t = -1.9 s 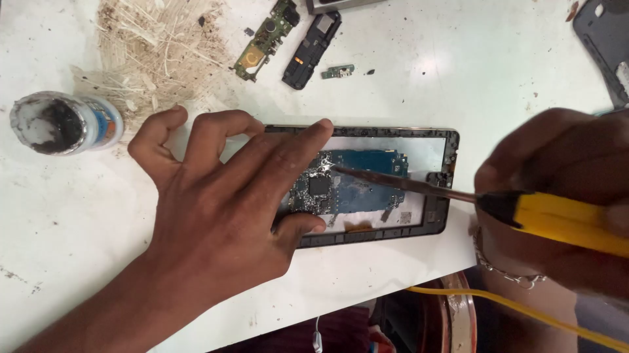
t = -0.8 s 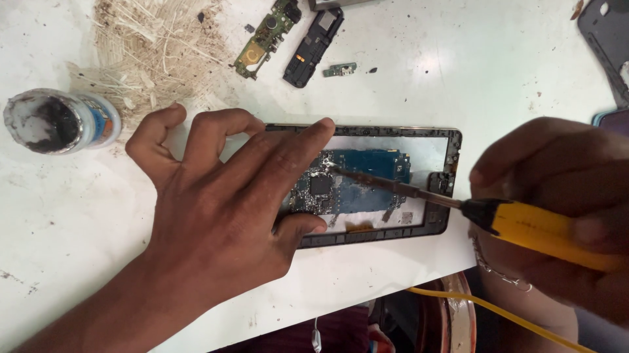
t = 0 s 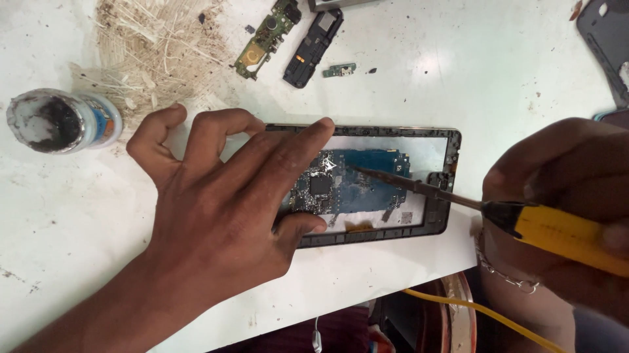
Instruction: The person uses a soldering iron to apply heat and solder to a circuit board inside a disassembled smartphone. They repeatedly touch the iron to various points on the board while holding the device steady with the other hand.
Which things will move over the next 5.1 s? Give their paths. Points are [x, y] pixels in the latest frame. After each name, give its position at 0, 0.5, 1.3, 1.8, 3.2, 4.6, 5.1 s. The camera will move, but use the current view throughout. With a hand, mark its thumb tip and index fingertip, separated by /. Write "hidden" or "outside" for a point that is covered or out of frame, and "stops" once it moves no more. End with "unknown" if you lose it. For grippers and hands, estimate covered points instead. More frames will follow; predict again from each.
yellow soldering iron: [531, 225] [500, 223] [510, 220] [509, 228] [520, 86] [480, 93] [480, 99]
left hand: [331, 228]/[325, 125] [334, 228]/[326, 125] [333, 230]/[324, 123] [335, 229]/[326, 121] [322, 239]/[316, 141] [276, 165]/[276, 125] [276, 189]/[315, 158]
right hand: [510, 230]/[526, 204] [481, 220]/[530, 226] [480, 224]/[521, 219] [485, 223]/[519, 217] outside/[547, 76] [605, 36]/[511, 73] [604, 41]/[520, 74]

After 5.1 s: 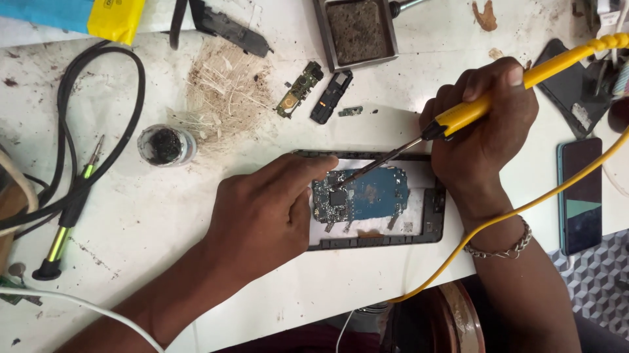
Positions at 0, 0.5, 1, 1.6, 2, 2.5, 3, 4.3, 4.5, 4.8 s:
yellow soldering iron: [450, 120] [446, 120] [448, 121] [452, 123] [446, 127] [433, 127] [434, 130] [437, 143] stops
left hand: [303, 187]/[331, 160] [304, 188]/[332, 157] [296, 194]/[329, 153] [296, 196]/[330, 154] [296, 195]/[330, 153] [294, 191]/[326, 154] [293, 187]/[324, 152] [306, 176]/[295, 131] [307, 178]/[296, 132] [312, 178]/[299, 131]
right hand: [520, 75]/[477, 102] [523, 74]/[473, 104] [528, 77]/[476, 105] [524, 71]/[471, 109] [519, 74]/[462, 111] [504, 76]/[452, 109] [505, 80]/[453, 113] [513, 94]/[454, 126] [504, 97]/[456, 129] [506, 95]/[460, 128]

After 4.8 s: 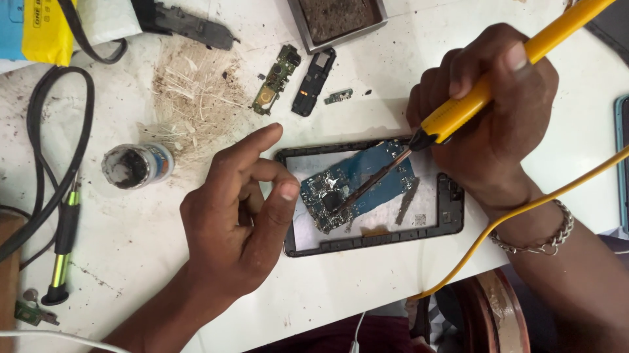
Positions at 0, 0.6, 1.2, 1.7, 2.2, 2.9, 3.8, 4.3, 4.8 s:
yellow soldering iron: [439, 122] [444, 118] [440, 118] [443, 131] [439, 131] [439, 124] [441, 122] [455, 108] [468, 98]
left hand: [293, 181]/[272, 129] [295, 180]/[275, 132] [295, 180]/[281, 136] [294, 180]/[280, 137] [288, 171]/[281, 146] [250, 201]/[256, 202] [217, 162]/[262, 178] [231, 163]/[255, 154] [286, 188]/[293, 148]
right hand: [525, 51]/[472, 98] [531, 42]/[472, 92] [525, 44]/[469, 92] [512, 60]/[480, 99] [512, 73]/[464, 100] [538, 54]/[452, 93] [543, 56]/[458, 93] [584, 28]/[486, 87] [600, 26]/[503, 79]

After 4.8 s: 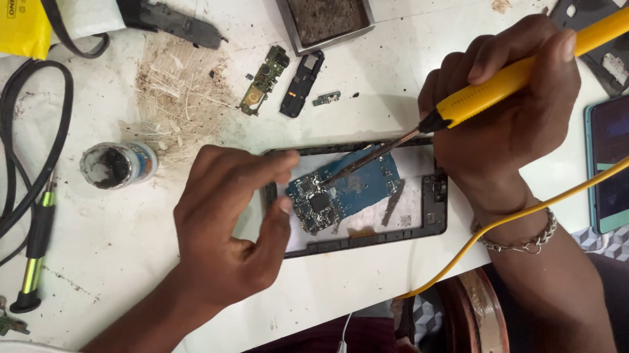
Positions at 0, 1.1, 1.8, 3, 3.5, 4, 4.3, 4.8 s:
yellow soldering iron: [455, 109] [452, 109] [455, 106] [452, 104] [446, 103] [456, 223] [358, 344] [342, 343]
left hand: [278, 196]/[286, 157] [273, 196]/[297, 167] [278, 183]/[286, 158] [272, 188]/[284, 157] [264, 198]/[282, 189] [287, 289]/[286, 277] outside [347, 352]/outside
right hand: [576, 46]/[488, 92] [544, 41]/[493, 82] [558, 54]/[494, 78] [552, 42]/[485, 85] [539, 42]/[480, 88] [507, 215]/[490, 214] outside [395, 347]/[408, 343]

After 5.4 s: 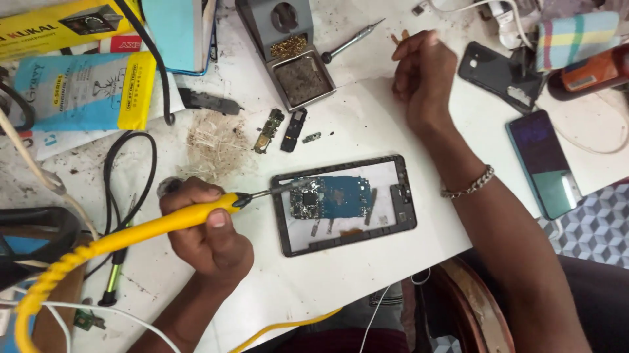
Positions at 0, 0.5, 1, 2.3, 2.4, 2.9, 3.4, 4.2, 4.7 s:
yellow soldering iron: [221, 205] [210, 192] [207, 190] [205, 183] [205, 183] [191, 186] [185, 185] [187, 188] [188, 183]
teal smartphone: [544, 164] [544, 164] [544, 164] [527, 163] [524, 169] [512, 175] [510, 199] [504, 210] [503, 221]
left hand: [219, 211]/[210, 194] [204, 191]/[201, 182] [203, 186]/[199, 182] [208, 180]/[201, 181] [209, 180]/[201, 181] [182, 189]/[186, 190] [175, 192]/[181, 193] [175, 197]/[180, 198] [174, 200]/[178, 201]
right hand: [454, 34]/[411, 56] [448, 40]/[403, 70] [422, 47]/[397, 70] [627, 214]/[589, 199] [613, 220]/[575, 205] [562, 227]/[529, 216] [556, 235]/[507, 223] [561, 233]/[513, 215] [555, 235]/[510, 218]

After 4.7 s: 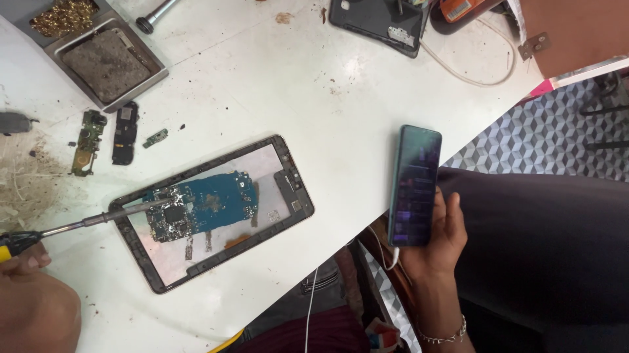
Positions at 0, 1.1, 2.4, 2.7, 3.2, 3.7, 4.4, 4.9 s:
yellow soldering iron: [5, 251] [1, 271] outside outside outside outside outside [2, 276]
teal smartphone: [415, 186] [496, 126] [414, 96] [415, 96] [414, 97] [409, 93] [405, 92] [401, 91]
left hand: outside/[2, 277] outside outside outside outside outside/[4, 278] outside/[9, 277] outside/[4, 278]
right hand: [461, 195]/[420, 184] [483, 182]/[491, 129] [415, 138]/[423, 85] [418, 134]/[425, 84] [417, 148]/[420, 83] [420, 118]/[422, 85] [413, 126]/[416, 80] [412, 132]/[415, 70]

